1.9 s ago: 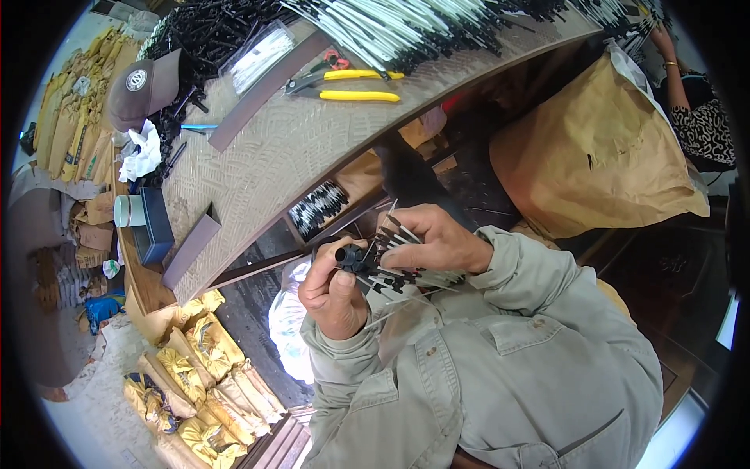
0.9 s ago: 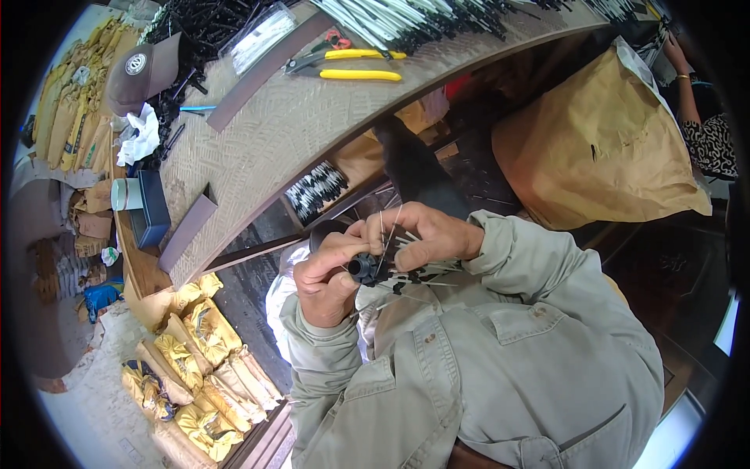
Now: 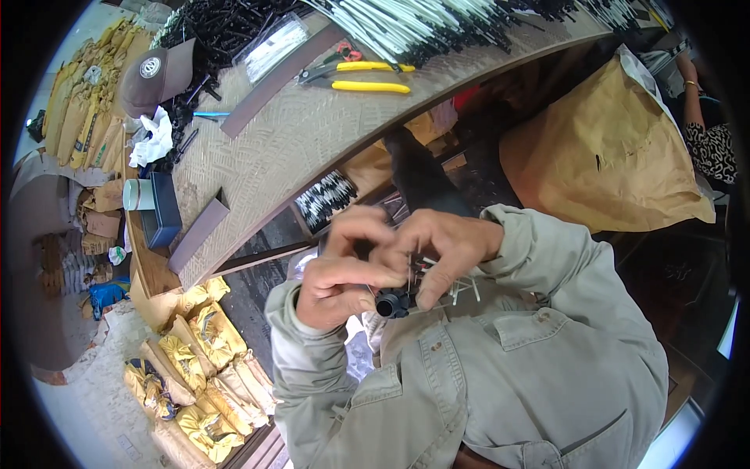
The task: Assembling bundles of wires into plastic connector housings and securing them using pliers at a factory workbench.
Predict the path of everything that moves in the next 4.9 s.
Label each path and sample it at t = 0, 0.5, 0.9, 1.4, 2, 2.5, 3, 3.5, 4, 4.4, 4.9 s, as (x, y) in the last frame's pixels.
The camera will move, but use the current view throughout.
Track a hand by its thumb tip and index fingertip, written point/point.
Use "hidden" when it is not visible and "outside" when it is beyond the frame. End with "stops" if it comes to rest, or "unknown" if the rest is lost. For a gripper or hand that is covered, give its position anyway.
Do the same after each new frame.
black plastic hub with bundle of white rods: (403, 299) (380, 241) (357, 236) (363, 235) (359, 241) (363, 245) (368, 255) (362, 258) (368, 262) (398, 273) (375, 288)
left hand: (370, 307)/(388, 254) (373, 259)/(361, 218) (343, 246)/(336, 221) (344, 247)/(338, 213) (342, 248)/(330, 220) (355, 251)/(343, 223) (364, 268)/(350, 233) (344, 273)/(343, 236) (362, 267)/(349, 235) (407, 271)/(385, 256) (381, 295)/(363, 273)
right hand: (421, 308)/(406, 287) (384, 266)/(401, 243) (379, 250)/(382, 231) (379, 247)/(375, 237) (380, 240)/(364, 219) (394, 247)/(373, 225) (401, 266)/(392, 248) (386, 259)/(386, 248) (397, 256)/(390, 249) (424, 246)/(413, 231) (394, 278)/(393, 264)

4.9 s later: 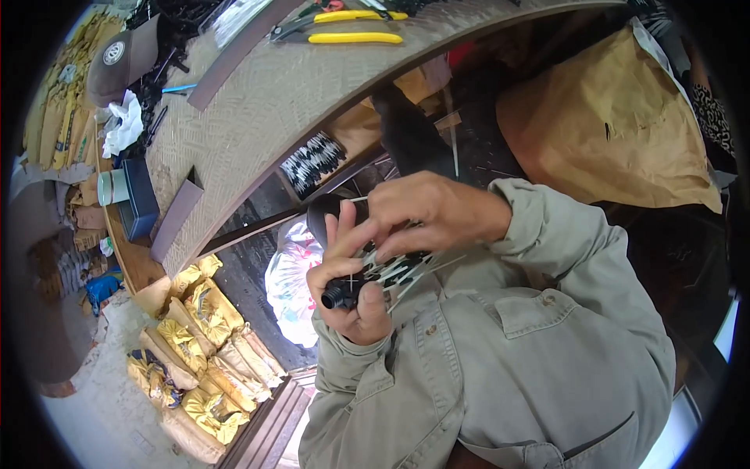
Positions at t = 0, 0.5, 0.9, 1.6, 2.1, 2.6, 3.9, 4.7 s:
black plastic hub with bundle of white rods: (368, 277) (391, 274) (437, 268) (433, 271) (378, 277) (290, 308) (305, 306) (303, 299)
yellow-handled pliers: (333, 27) (333, 27) (333, 27) (333, 27) (333, 27) (326, 20) (365, 274) (339, 233)
left hand: (376, 287)/(353, 261) (404, 280)/(379, 260) (443, 300)/(413, 279) (444, 291)/(415, 273) (358, 295)/(333, 278) (290, 297)/(277, 295) (324, 294)/(293, 290) (320, 287)/(292, 283)
right hand: (390, 263)/(388, 246) (419, 248)/(431, 238) (524, 163)/(512, 174) (517, 157)/(453, 130) (411, 196)/(390, 179) (334, 33)/(340, 19) (388, 266)/(374, 261) (318, 213)/(305, 210)

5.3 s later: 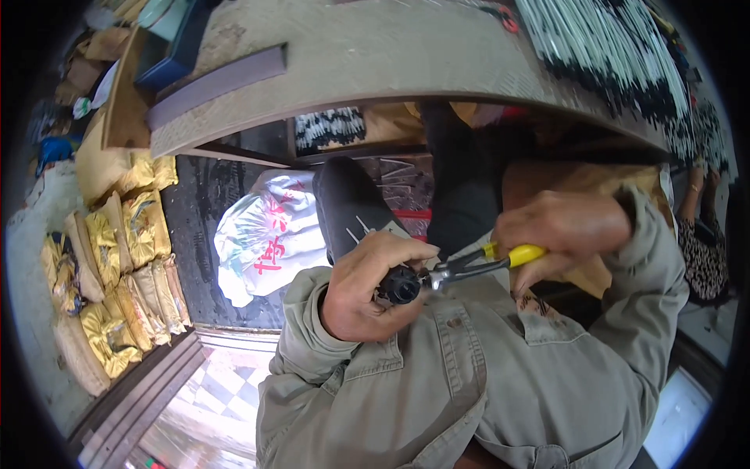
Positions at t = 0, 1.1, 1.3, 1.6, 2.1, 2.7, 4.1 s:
black plastic hub with bundle of white rods: (398, 283) (383, 266) (399, 280) (390, 265) (392, 268) (381, 247) (349, 263)
yellow-handled pliers: (480, 261) (465, 254) (476, 280) (460, 252) (460, 256) (440, 224) (436, 226)
left hand: (420, 286)/(426, 246) (430, 305)/(425, 236) (431, 317)/(443, 249) (437, 297)/(430, 236) (436, 308)/(432, 241) (434, 265)/(400, 210) (392, 257)/(377, 243)
right hand: (512, 283)/(509, 254) (507, 278)/(491, 230) (516, 290)/(489, 269) (504, 270)/(485, 250) (501, 291)/(482, 257) (463, 236)/(472, 223) (457, 203)/(456, 197)

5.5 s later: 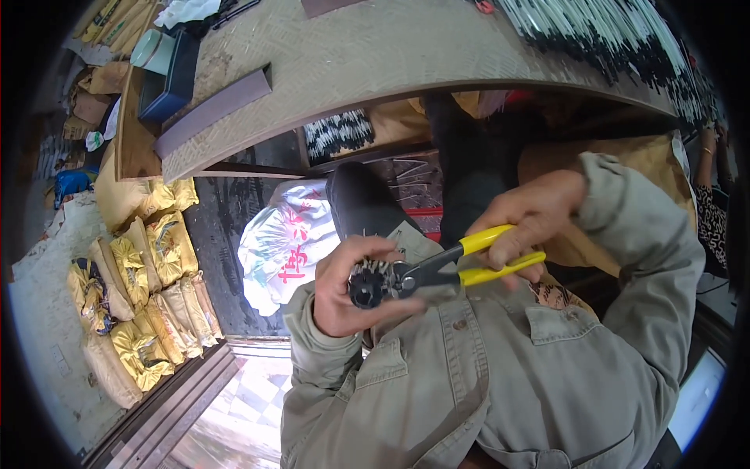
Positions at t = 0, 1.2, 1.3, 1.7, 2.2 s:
black plastic hub with bundle of white rods: (373, 284) (350, 263) (357, 262) (358, 251) (358, 242)
yellow-handled pliers: (457, 264) (443, 251) (441, 240) (438, 217) (443, 215)
left hand: (413, 296)/(388, 253) (404, 300)/(390, 238) (409, 291)/(387, 232) (418, 268)/(383, 217) (413, 258)/(383, 211)
right hand: (489, 271)/(487, 266) (508, 282)/(463, 247) (507, 261)/(471, 227) (491, 232)/(478, 192) (484, 239)/(487, 203)

